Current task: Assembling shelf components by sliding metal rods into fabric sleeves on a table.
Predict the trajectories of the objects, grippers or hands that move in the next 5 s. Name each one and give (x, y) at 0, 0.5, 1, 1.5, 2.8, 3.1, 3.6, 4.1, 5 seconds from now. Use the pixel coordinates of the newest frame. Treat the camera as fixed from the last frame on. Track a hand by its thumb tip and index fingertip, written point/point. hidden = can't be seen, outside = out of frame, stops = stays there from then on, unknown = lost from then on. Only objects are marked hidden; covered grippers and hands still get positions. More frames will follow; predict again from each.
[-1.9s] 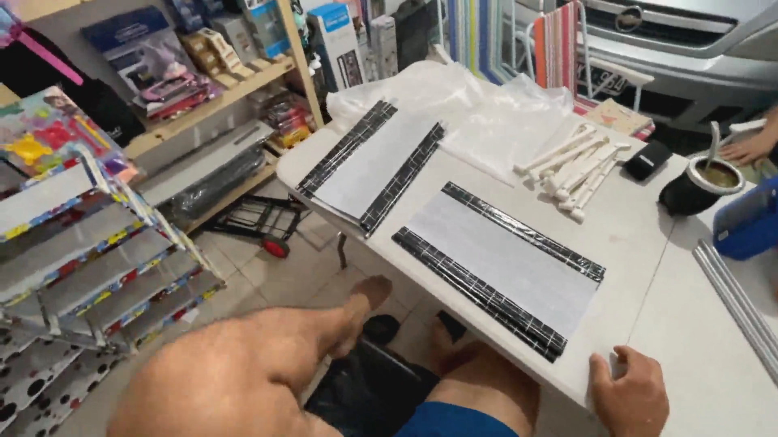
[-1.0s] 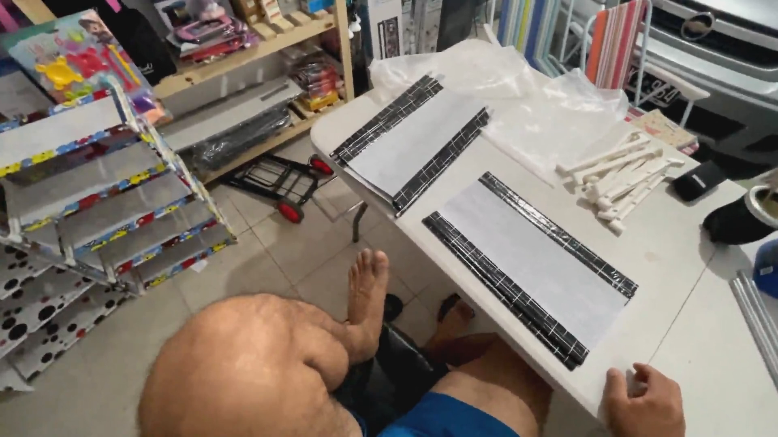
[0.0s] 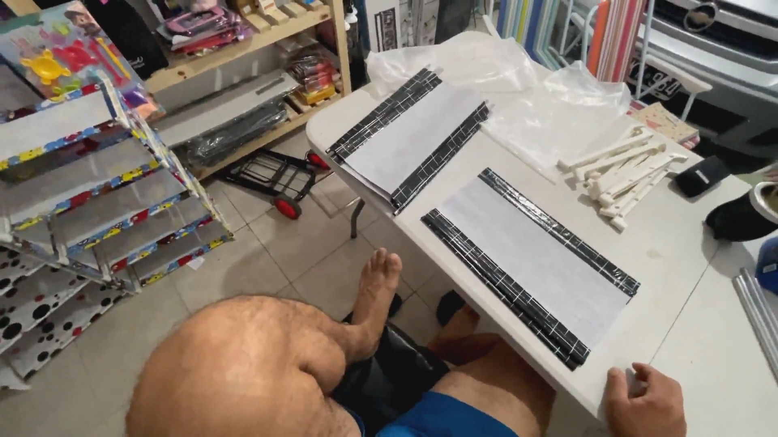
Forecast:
left hand: (392, 261)/(381, 251) (396, 263)/(379, 249) (383, 280)/(392, 257) (393, 258)/(374, 247) (393, 260)/(374, 249) (395, 264)/(375, 249) (395, 261)/(377, 247) (394, 261)/(375, 248) (154, 266)/(162, 258)

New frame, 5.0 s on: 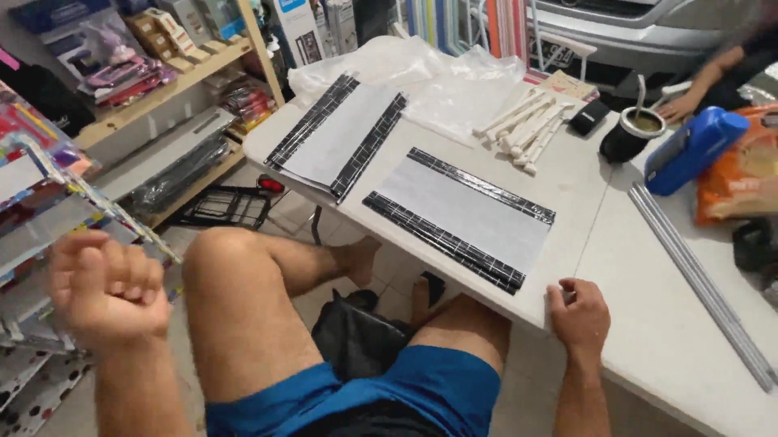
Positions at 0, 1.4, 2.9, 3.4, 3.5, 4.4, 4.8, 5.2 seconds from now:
grey fabric shelf panel with black checked sleeves: (462, 216) (447, 196) (440, 175) (440, 175) (440, 176) (445, 191) (480, 209) (478, 211)
thin metal rod: hidden (648, 284) (564, 310) (566, 334) (569, 337) (523, 315) (515, 298) (506, 290)
thin metal rod: hidden (627, 204) (540, 121) stops
left hand: (109, 257)/(116, 251) (460, 283)/(470, 267) (459, 231)/(464, 232) (458, 234)/(463, 232) (459, 234)/(463, 233) (460, 243)/(468, 249) (490, 270)/(490, 273) (486, 275)/(487, 275)
right hand: (554, 292)/(561, 291) (641, 294)/(651, 297) (573, 318)/(575, 315) (572, 345)/(577, 339) (573, 346)/(577, 340) (548, 350)/(560, 354) (515, 298)/(532, 294) (511, 293)/(533, 287)

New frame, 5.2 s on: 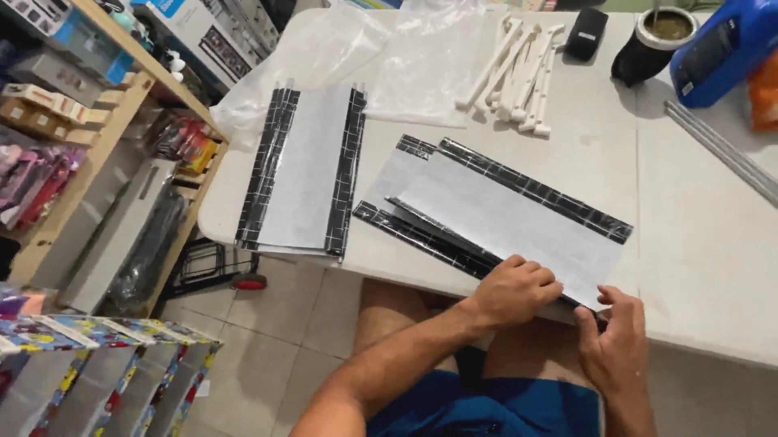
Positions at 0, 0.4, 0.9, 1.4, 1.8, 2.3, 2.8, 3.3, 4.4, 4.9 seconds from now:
grey fabric shelf panel with black checked sleeves: (511, 225) (461, 221) (456, 232) (454, 234) (453, 230) (449, 231) (447, 231) (461, 238) (533, 272) (324, 107)
thin metal rod: (682, 213) (682, 213) outside outside outside outside outside outside hidden hidden
thin metal rod: hidden hidden (745, 215) (699, 252) (711, 260) stops
left hand: (545, 296)/(544, 295) (531, 279)/(531, 266) (565, 251)/(577, 241) (563, 247)/(566, 251) (558, 239)/(567, 242) (560, 238)/(566, 241) (556, 236)/(564, 241) (586, 255)/(585, 257) (558, 229)/(559, 224) (286, 96)/(288, 103)
right hand: (582, 309)/(601, 289) (757, 237)/outside (739, 247)/(769, 241) (727, 279)/(735, 286) (713, 294)/(723, 300) (774, 394)/(774, 386) outside (717, 344)/(715, 335) (643, 280)/(659, 246) (642, 289)/(673, 265)

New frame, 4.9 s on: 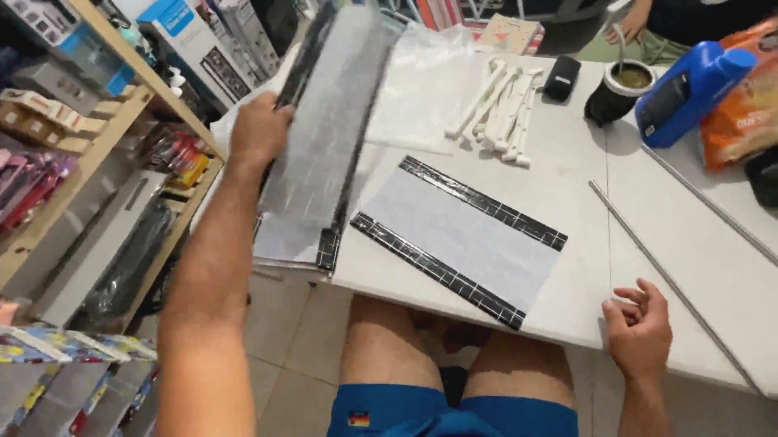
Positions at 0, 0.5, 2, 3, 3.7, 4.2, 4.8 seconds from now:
grey fabric shelf panel with black checked sleeves: (326, 121) (294, 183) stops
grey fabric shelf panel with black checked sleeves: (459, 240) (459, 240) (457, 222) (460, 225) (486, 228) (490, 228) (476, 233)
thin metal rod: (675, 285) (675, 285) (638, 390) (641, 372) (565, 310) hidden hidden
thin metal rod: (715, 209) (715, 209) (715, 209) (715, 209) (715, 209) (715, 209) (712, 236)
left hand: (292, 110)/(293, 116) (264, 169)/(259, 157) (509, 296)/(512, 289) (511, 301)/(517, 296) (527, 283)/(533, 286) (533, 302)/(534, 295) (574, 246)/(583, 236)
right hand: (612, 303)/(640, 282) (608, 305)/(632, 284) (636, 397)/(627, 383) (632, 370)/(613, 350) (580, 315)/(585, 307) (564, 300)/(580, 285) (707, 234)/(709, 235)

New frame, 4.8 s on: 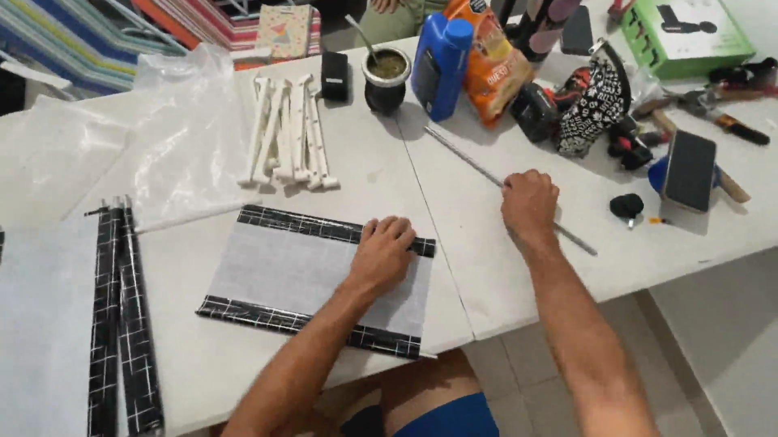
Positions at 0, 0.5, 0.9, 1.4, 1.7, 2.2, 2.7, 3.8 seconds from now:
grey fabric shelf panel with black checked sleeves: (319, 279) (295, 308) (287, 322) (276, 334) (283, 321) (298, 324) (318, 333) (318, 308)
thin metal rod: (511, 189) (531, 333) (529, 352) (524, 351) (543, 370) (477, 364) (468, 335) hidden
left hand: (410, 253)/(413, 238) (382, 286)/(390, 274) (381, 302)/(377, 281) (368, 318)/(372, 298) (391, 303)/(385, 297) (393, 305)/(394, 286) (371, 295)/(370, 292) (290, 265)/(305, 258)
right hand: (507, 188)/(509, 187) (525, 310)/(530, 305) (533, 321)/(536, 317) (528, 317)/(528, 313) (523, 325)/(521, 309) (487, 321)/(472, 309) (489, 301)/(498, 292) (440, 264)/(446, 257)

